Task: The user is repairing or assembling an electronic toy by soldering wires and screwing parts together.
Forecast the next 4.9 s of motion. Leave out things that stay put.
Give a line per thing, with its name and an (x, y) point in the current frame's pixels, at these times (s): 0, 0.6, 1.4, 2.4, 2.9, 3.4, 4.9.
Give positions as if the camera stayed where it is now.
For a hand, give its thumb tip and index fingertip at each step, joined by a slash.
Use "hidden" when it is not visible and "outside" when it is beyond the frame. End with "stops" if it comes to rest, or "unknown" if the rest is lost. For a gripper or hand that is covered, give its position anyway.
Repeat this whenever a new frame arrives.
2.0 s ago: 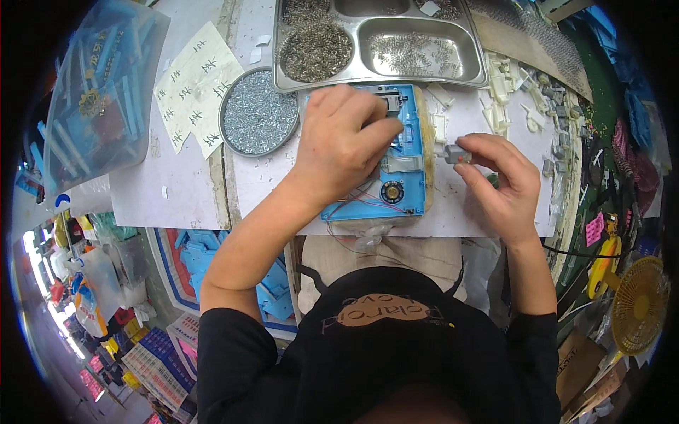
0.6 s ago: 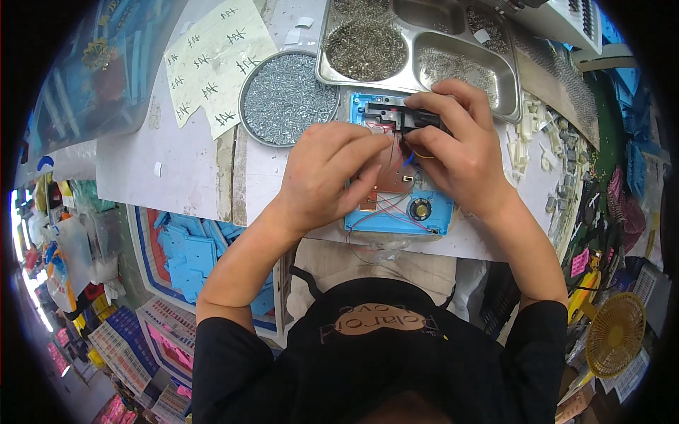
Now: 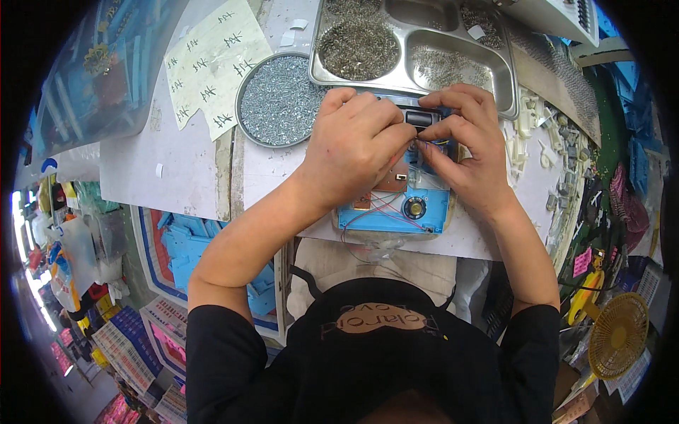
black soldering iron: hidden hidden hidden (585, 268) (504, 227) (508, 228) (507, 219)
left hand: (400, 145)/(408, 134) (370, 135)/(374, 125) (424, 146)/(432, 139) (418, 160)/(422, 152) (420, 161)/(425, 151) (421, 163)/(424, 155) (429, 152)/(429, 149)
right hand: (427, 147)/(433, 138) (431, 145)/(435, 138) (454, 153)/(460, 142) (588, 279)/(591, 261) (487, 222)/(499, 202) (489, 222)/(501, 202) (488, 210)/(500, 190)

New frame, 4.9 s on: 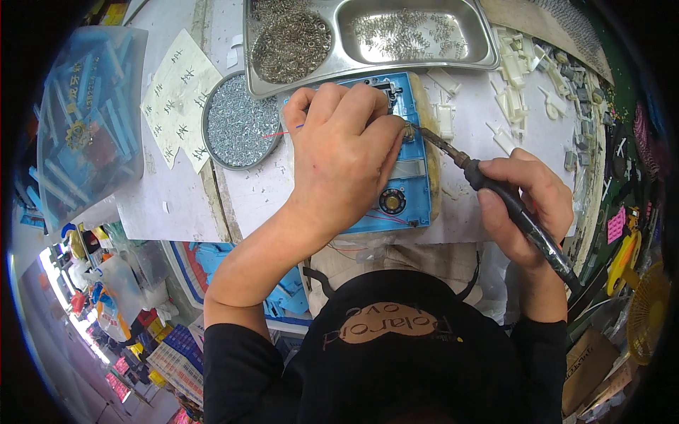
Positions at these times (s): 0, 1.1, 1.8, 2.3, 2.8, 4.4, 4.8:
black soldering iron: (503, 199) (498, 202) (512, 199) (516, 183) (469, 140) (451, 188) (442, 187)
right hand: (476, 192)/(487, 164) (476, 193)/(485, 170) (492, 192)/(505, 165) (504, 182)/(514, 153) (439, 168)/(447, 98) (428, 187)/(439, 160) (421, 183)/(424, 165)

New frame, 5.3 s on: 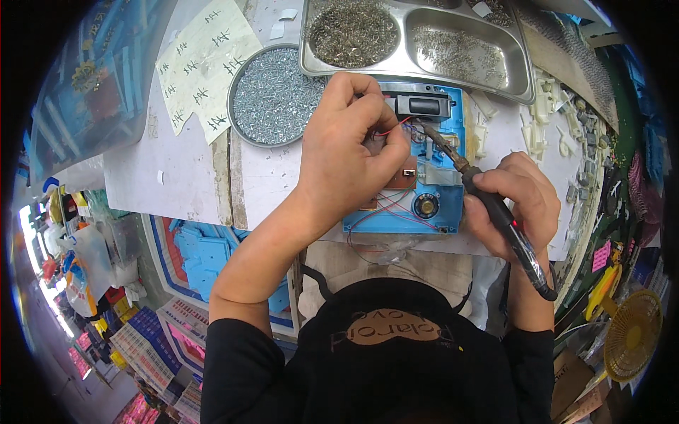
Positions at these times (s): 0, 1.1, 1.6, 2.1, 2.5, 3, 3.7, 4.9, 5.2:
black soldering iron: (487, 198) (487, 192) (487, 191) (494, 195) (497, 198) (497, 198) (546, 214) (508, 235) (505, 232)
left hand: (392, 129)/(388, 127) (396, 126)/(389, 122) (397, 126)/(389, 123) (398, 129)/(389, 120) (398, 125)/(390, 122) (397, 126)/(391, 122) (435, 188)/(450, 170) (407, 191)/(420, 180) (407, 191)/(422, 179)
right hand: (466, 193)/(480, 175) (466, 183)/(475, 164) (467, 182)/(476, 163) (472, 188)/(486, 170) (475, 190)/(490, 173) (475, 192)/(491, 172) (533, 222)/(556, 204) (493, 240)/(498, 217) (488, 237)/(493, 215)

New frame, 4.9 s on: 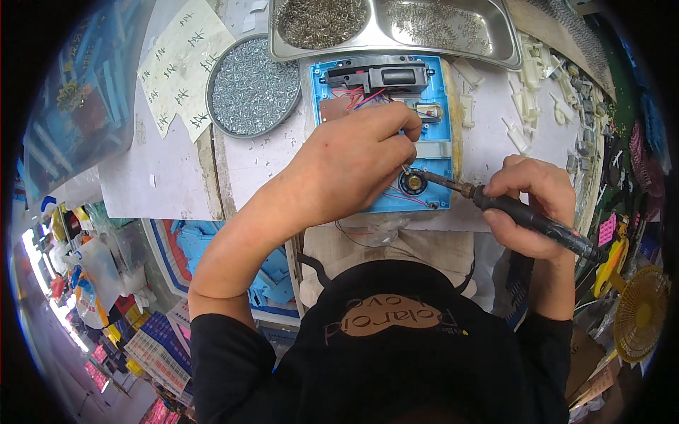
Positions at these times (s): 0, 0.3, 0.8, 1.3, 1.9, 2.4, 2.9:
black soldering iron: (504, 208) (500, 204) (511, 203) (542, 204) (505, 208) (502, 206) (528, 208)
right hand: (488, 214)/(492, 189) (483, 212)/(486, 187) (491, 206)/(495, 183) (532, 214)/(545, 182) (492, 215)/(499, 191) (484, 212)/(488, 189) (513, 216)/(520, 188)

